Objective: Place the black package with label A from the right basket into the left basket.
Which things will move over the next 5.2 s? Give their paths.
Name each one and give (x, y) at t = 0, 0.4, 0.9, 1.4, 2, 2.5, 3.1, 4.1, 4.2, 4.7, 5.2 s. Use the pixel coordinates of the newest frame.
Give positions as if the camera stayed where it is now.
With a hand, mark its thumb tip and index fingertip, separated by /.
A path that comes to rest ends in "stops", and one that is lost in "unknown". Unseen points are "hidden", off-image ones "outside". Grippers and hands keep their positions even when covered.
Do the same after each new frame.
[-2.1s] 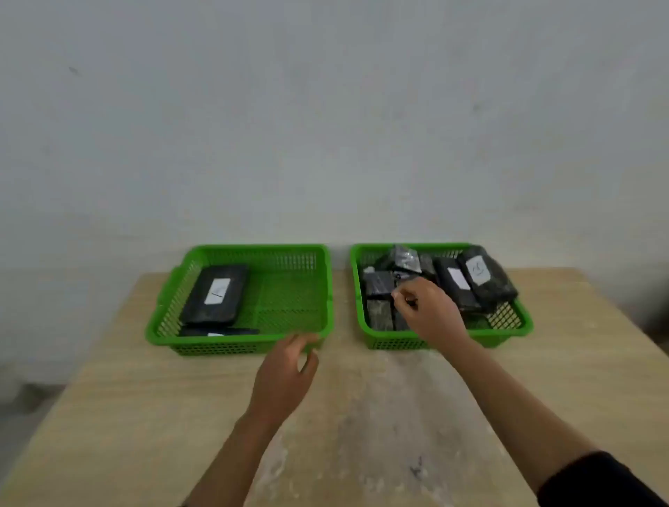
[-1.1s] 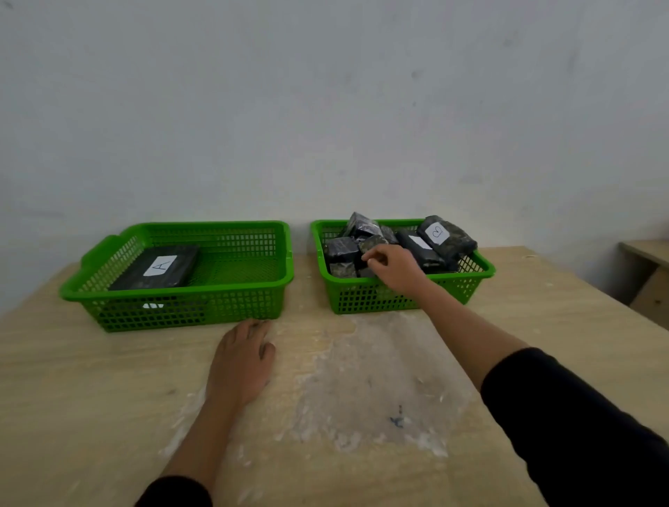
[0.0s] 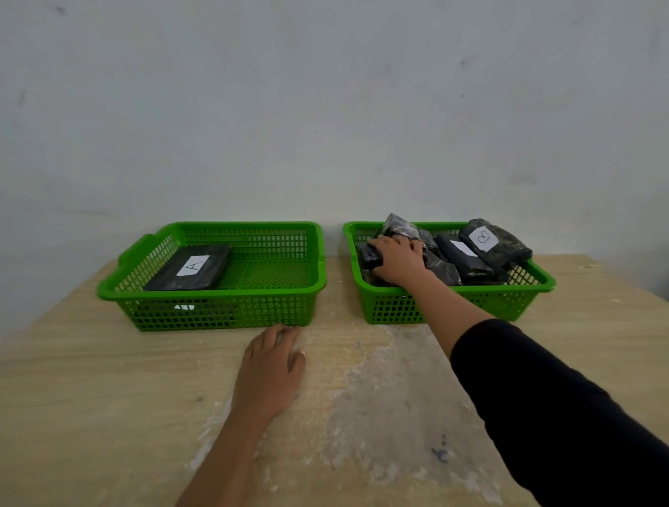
small black cube package labeled A: (370, 254) (387, 237) (382, 258) (378, 257) (250, 243) (240, 256) stops
narrow brownish-black package labeled A: (374, 279) (374, 279) (374, 279) (374, 279) (374, 279) (374, 279) (374, 279) (376, 263) (374, 251) (371, 259) (366, 268)
left hand: (299, 347)/(298, 321) (300, 346)/(299, 320) (299, 348)/(298, 322) (259, 357)/(252, 327) (250, 353)/(242, 322) stops
right hand: (377, 264)/(371, 238) (388, 239)/(405, 213) (380, 275)/(390, 230) (371, 276)/(384, 240) (245, 248)/(271, 208) (241, 263)/(253, 238) (356, 226)/(360, 232) (379, 270)/(377, 244) (374, 264)/(375, 233) (367, 271)/(368, 258) (364, 278)/(367, 234)

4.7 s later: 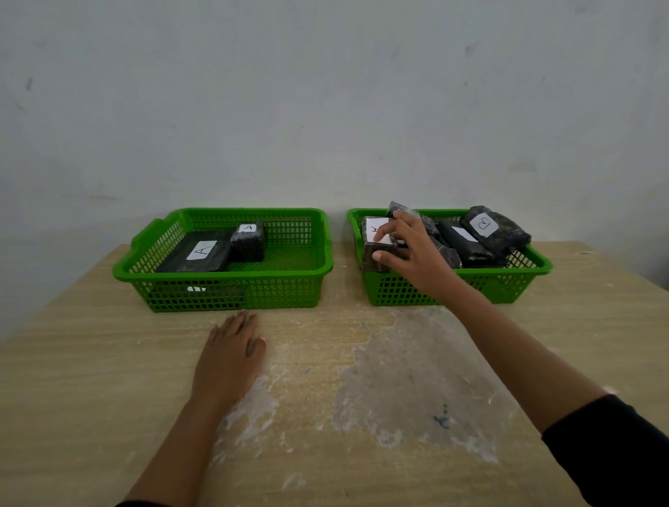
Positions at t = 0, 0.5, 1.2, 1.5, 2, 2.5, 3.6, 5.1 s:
narrow brownish-black package labeled A: (378, 243) (373, 251) (296, 215) (277, 235) (274, 242) stops
glossy black package labeled A: (402, 212) (402, 212) (402, 212) (402, 212) (402, 212) (402, 212) (335, 185) (238, 252)
right hand: (374, 254)/(375, 242) (371, 261)/(373, 219) (306, 216)/(296, 198) (274, 234)/(290, 218) (275, 249)/(285, 224) (265, 252)/(285, 225) (351, 168)/(355, 164) (262, 241)/(260, 228)

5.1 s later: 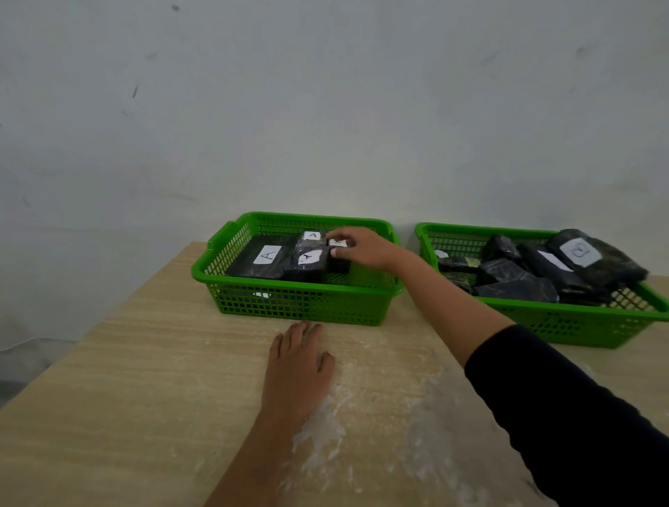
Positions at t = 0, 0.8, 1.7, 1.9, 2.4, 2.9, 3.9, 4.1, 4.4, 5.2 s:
glossy black package labeled A: (308, 262) (342, 265) (308, 261) stops
long black package with faint label: (517, 291) (517, 291) (517, 291) (517, 291) (473, 284) (517, 286) (405, 227) (357, 265) (339, 270) (340, 268)
right hand: (331, 252)/(328, 238) (362, 247)/(340, 249) (312, 281)/(316, 255) (321, 266)/(326, 243) (462, 297)/(461, 276) (484, 281)/(492, 280) (406, 211)/(397, 228) (360, 244)/(363, 260) (352, 265)/(359, 274) (342, 286)/(345, 261)

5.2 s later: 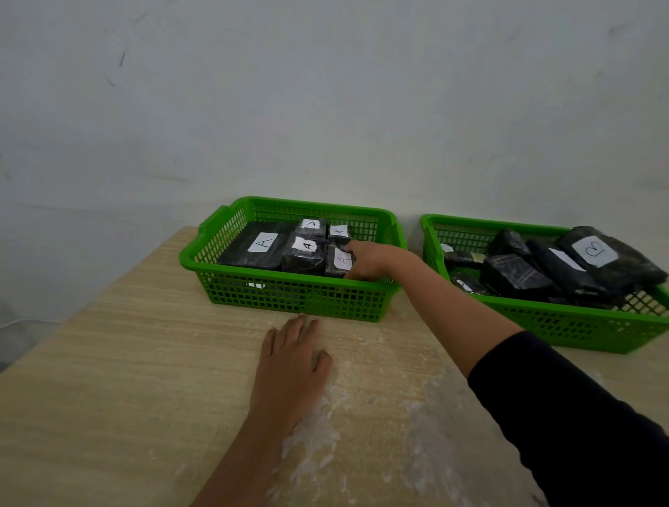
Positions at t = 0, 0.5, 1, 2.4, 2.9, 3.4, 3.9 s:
long black package with faint label: (340, 260) (364, 253) (361, 251) (365, 245) stops
chunky black package with bold A label: (516, 275) (516, 275) (516, 275) (481, 256) (473, 263) (475, 237) (357, 254)
left hand: (323, 345)/(317, 310) (323, 344)/(316, 309) (324, 343)/(317, 309) (350, 350)/(341, 314) stops
right hand: (341, 279)/(345, 252) (371, 250)/(374, 235) (358, 265)/(365, 239) (485, 228)/(471, 242) (478, 252)/(467, 237) (471, 263)/(477, 214) (343, 261)/(359, 240)

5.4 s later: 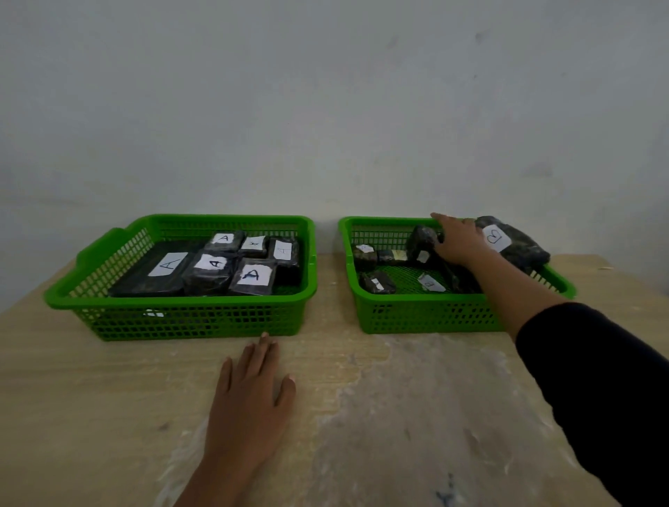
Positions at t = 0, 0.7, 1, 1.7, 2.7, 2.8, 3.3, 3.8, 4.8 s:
rounded black package with small label: (422, 246) (346, 207) (287, 261) (288, 278) stops
small thin black package: (377, 282) (377, 282) (377, 282) hidden hidden hidden hidden (375, 279) (194, 282)
left hand: (290, 369)/(273, 328) (281, 369)/(265, 329) (265, 374)/(247, 333) stops
right hand: (435, 245)/(436, 214) (354, 197)/(358, 188) (275, 243)/(284, 243) (280, 277)/(284, 261) (274, 292)/(258, 258) (270, 293)/(257, 257) (256, 278)/(252, 242) (380, 290)/(369, 278) (205, 290)/(198, 283)

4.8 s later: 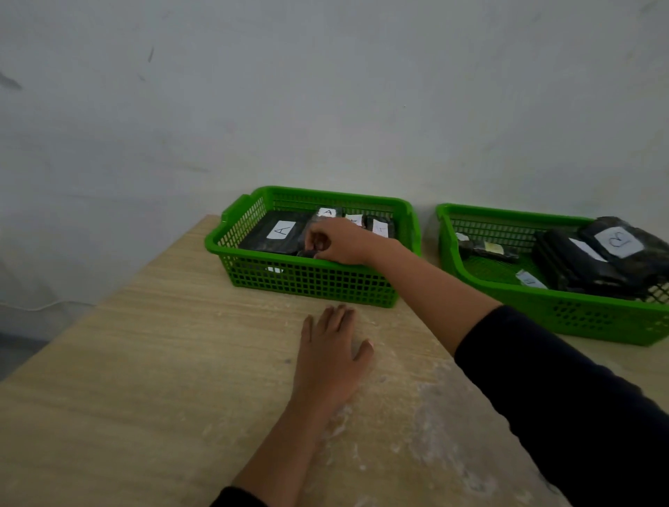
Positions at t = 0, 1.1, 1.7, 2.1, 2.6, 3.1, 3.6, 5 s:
black package labeled B: (624, 246) (624, 242) (596, 205) (481, 264) (476, 267) stops
slim black package with white label: (584, 255) (584, 255) (584, 255) (584, 255) (572, 244) (507, 261) (503, 269) (503, 269)
dark mottled package with white label: (656, 249) (656, 249) (656, 249) (656, 249) (656, 249) (656, 249) (650, 265) (532, 272)
left hand: (368, 336)/(352, 301) (379, 336)/(372, 303) stops
right hand: (319, 255)/(313, 249) (629, 254)/(646, 235) (604, 226)/(618, 210) (483, 270)/(499, 271) (578, 248)/(602, 243) (531, 262)/(533, 262) (596, 247)/(596, 258) (560, 283)/(553, 267)

